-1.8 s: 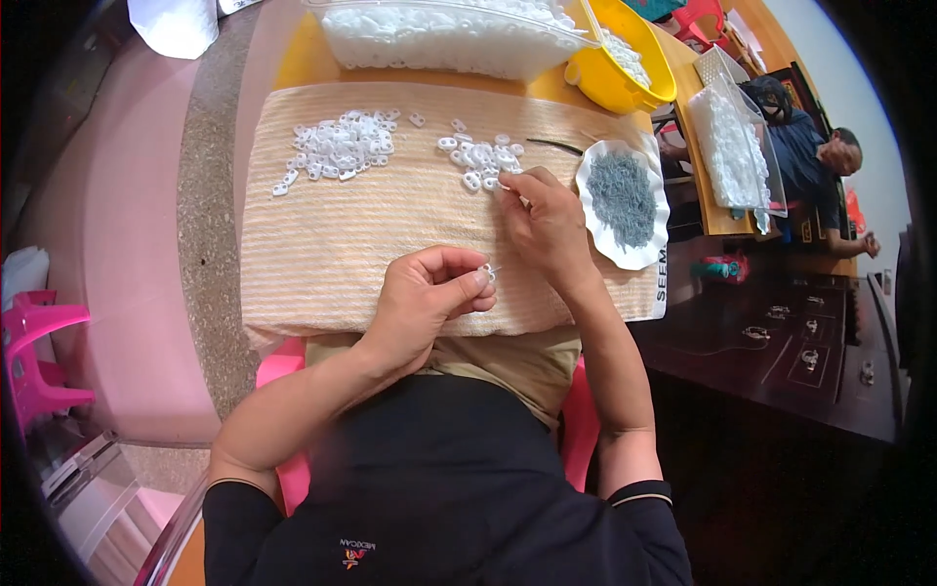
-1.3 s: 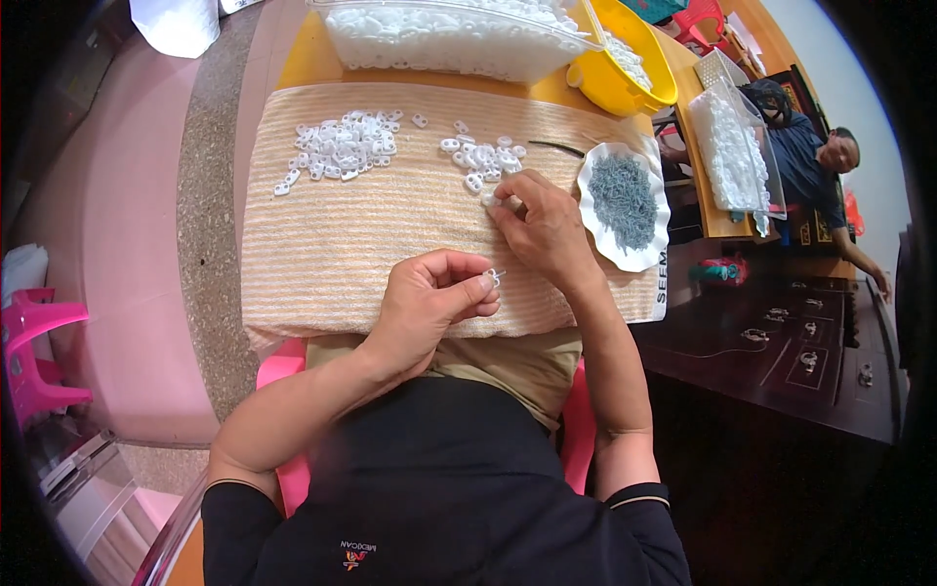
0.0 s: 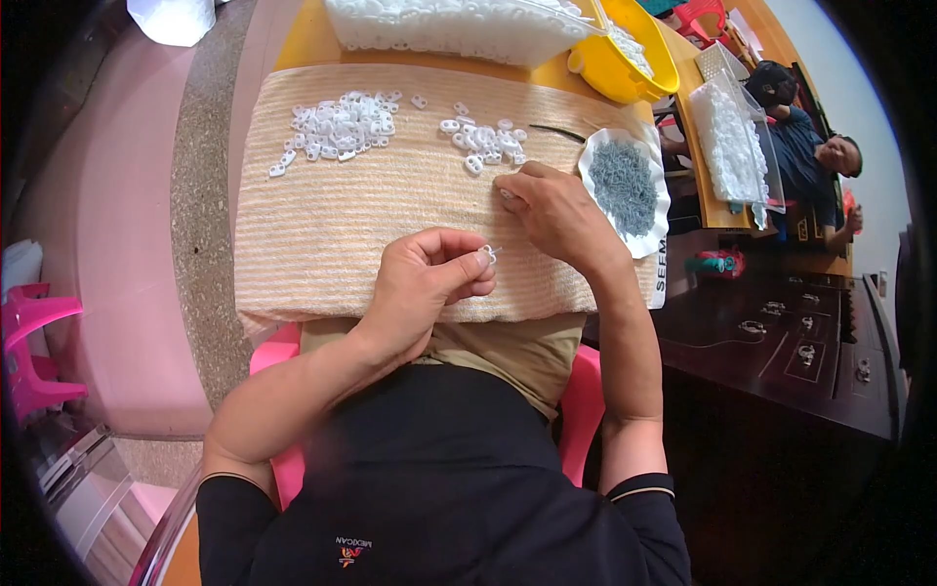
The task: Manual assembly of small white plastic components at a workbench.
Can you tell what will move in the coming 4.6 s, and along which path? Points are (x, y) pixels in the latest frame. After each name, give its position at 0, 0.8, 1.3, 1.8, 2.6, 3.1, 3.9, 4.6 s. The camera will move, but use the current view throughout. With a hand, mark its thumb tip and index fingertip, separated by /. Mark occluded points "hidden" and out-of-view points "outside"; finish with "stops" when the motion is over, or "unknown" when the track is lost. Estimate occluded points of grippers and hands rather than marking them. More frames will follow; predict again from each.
white oval two-hole plastic shell: (507, 193) (509, 241) (506, 246) (505, 248) (502, 253) (497, 256) stops
right hand: (516, 200)/(507, 188) (512, 255)/(502, 232) (511, 259)/(500, 233) (510, 261)/(498, 236) (508, 265)/(495, 240) (504, 268)/(491, 243) (507, 271)/(490, 248) (509, 278)/(490, 252)

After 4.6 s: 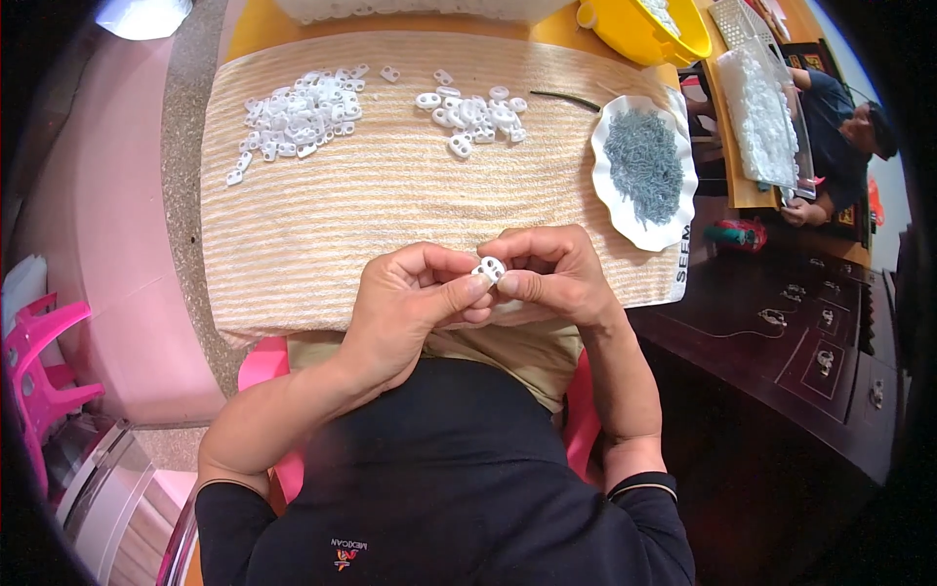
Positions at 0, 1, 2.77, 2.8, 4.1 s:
towel-covered wooden table: (444, 138) (444, 138) (444, 138) (444, 138) (487, 103)
right hand: (504, 284)/(482, 252) (501, 293)/(483, 254) (510, 241)/(494, 216) (512, 240)/(496, 213) (700, 217)/(709, 212)

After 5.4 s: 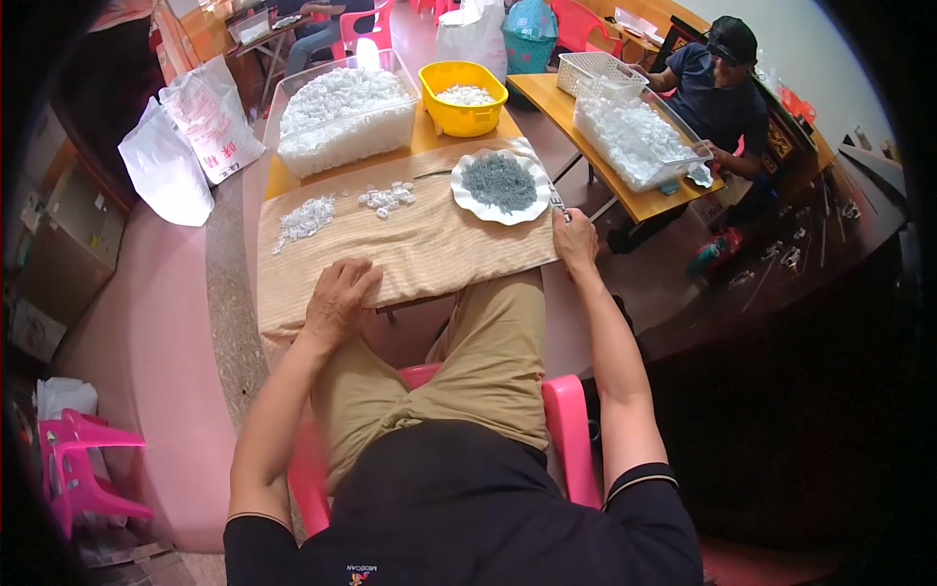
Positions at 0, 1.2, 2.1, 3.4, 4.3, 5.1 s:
left hand: (366, 293)/(379, 272) (368, 291)/(378, 272) (366, 300)/(378, 273) (279, 279)/(268, 286) (276, 284)/(263, 290) (275, 287)/(259, 293)

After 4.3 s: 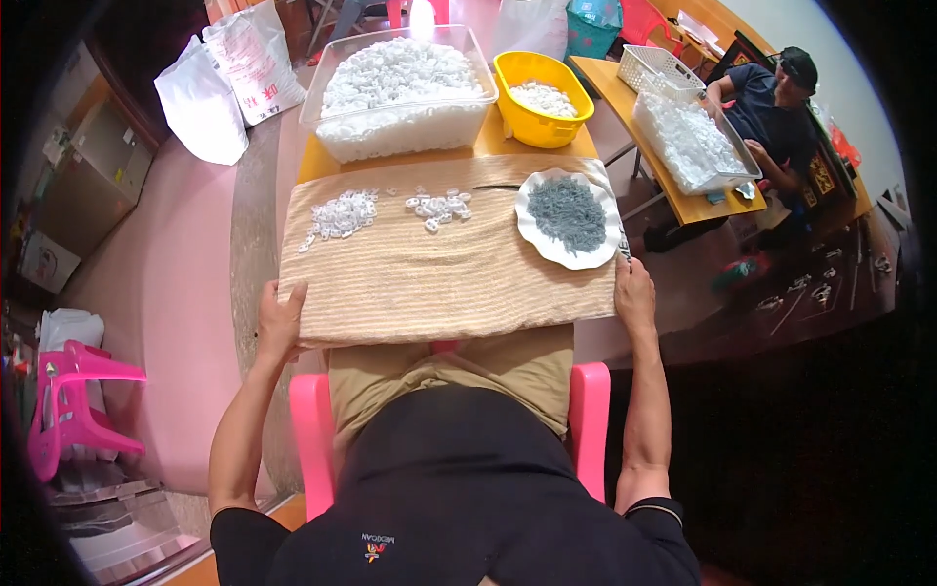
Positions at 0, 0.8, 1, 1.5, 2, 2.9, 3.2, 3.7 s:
towel-covered wooden table: (447, 198) (444, 206) (443, 206) (445, 205) (444, 218) stops
left hand: (305, 284)/(290, 283) (304, 288)/(285, 286) (303, 289)/(287, 287) (302, 287)/(287, 287) (290, 279)/(272, 270) (436, 289)/(429, 269) (430, 290)/(424, 275) (428, 288)/(423, 277)
right hand: (622, 258)/(624, 265) (627, 258)/(625, 266) (627, 258)/(625, 266) (629, 262)/(627, 269) (620, 236)/(630, 227) (457, 236)/(452, 222) (463, 224)/(460, 206) (471, 227)/(479, 222)

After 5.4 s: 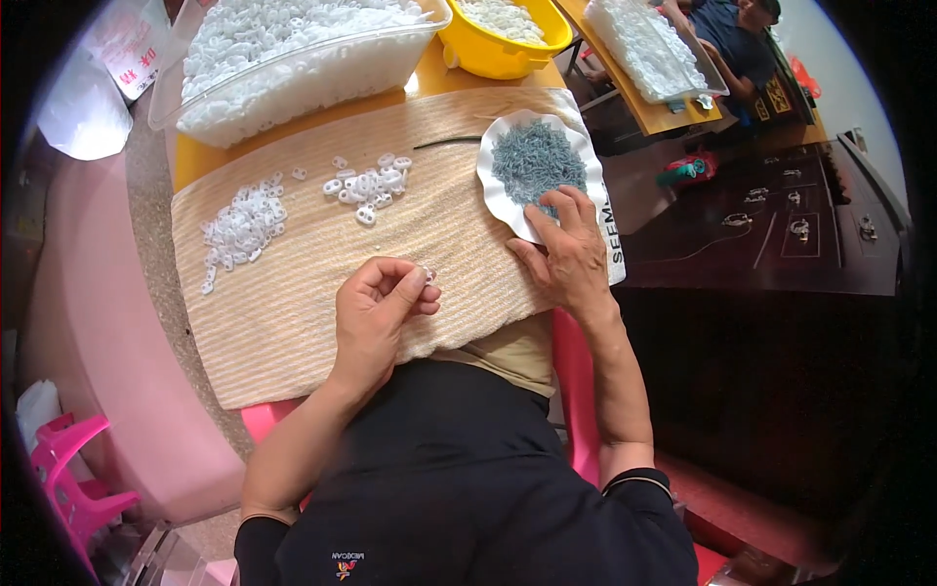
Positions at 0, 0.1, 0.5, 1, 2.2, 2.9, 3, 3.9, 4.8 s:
right hand: (520, 241)/(534, 212) (521, 243)/(533, 213) (527, 246)/(532, 226) (523, 243)/(534, 213) (536, 255)/(530, 237) (441, 284)/(436, 277) (442, 280)/(436, 277) (442, 275)/(437, 275) (437, 278)/(433, 282)

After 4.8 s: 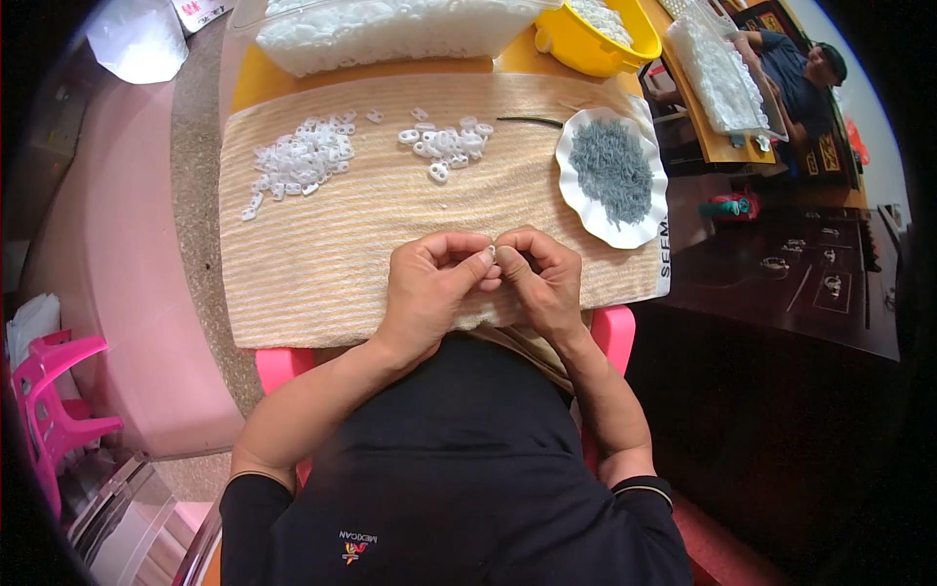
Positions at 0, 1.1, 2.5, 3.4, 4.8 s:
small white plastic insert: (492, 252) (494, 249) (457, 216) (420, 189) (443, 202)
white oval two-hole plastic shell: (438, 171) (438, 171) (438, 171) (438, 191) (460, 218)
left hand: (489, 256)/(492, 246) (489, 252)/(492, 243) (452, 222)/(451, 208) (409, 195)/(410, 186) (432, 208)/(432, 195)
right hand: (500, 251)/(494, 255) (502, 250)/(494, 256) (496, 223)/(493, 210) (444, 198)/(443, 182) (470, 229)/(455, 209)

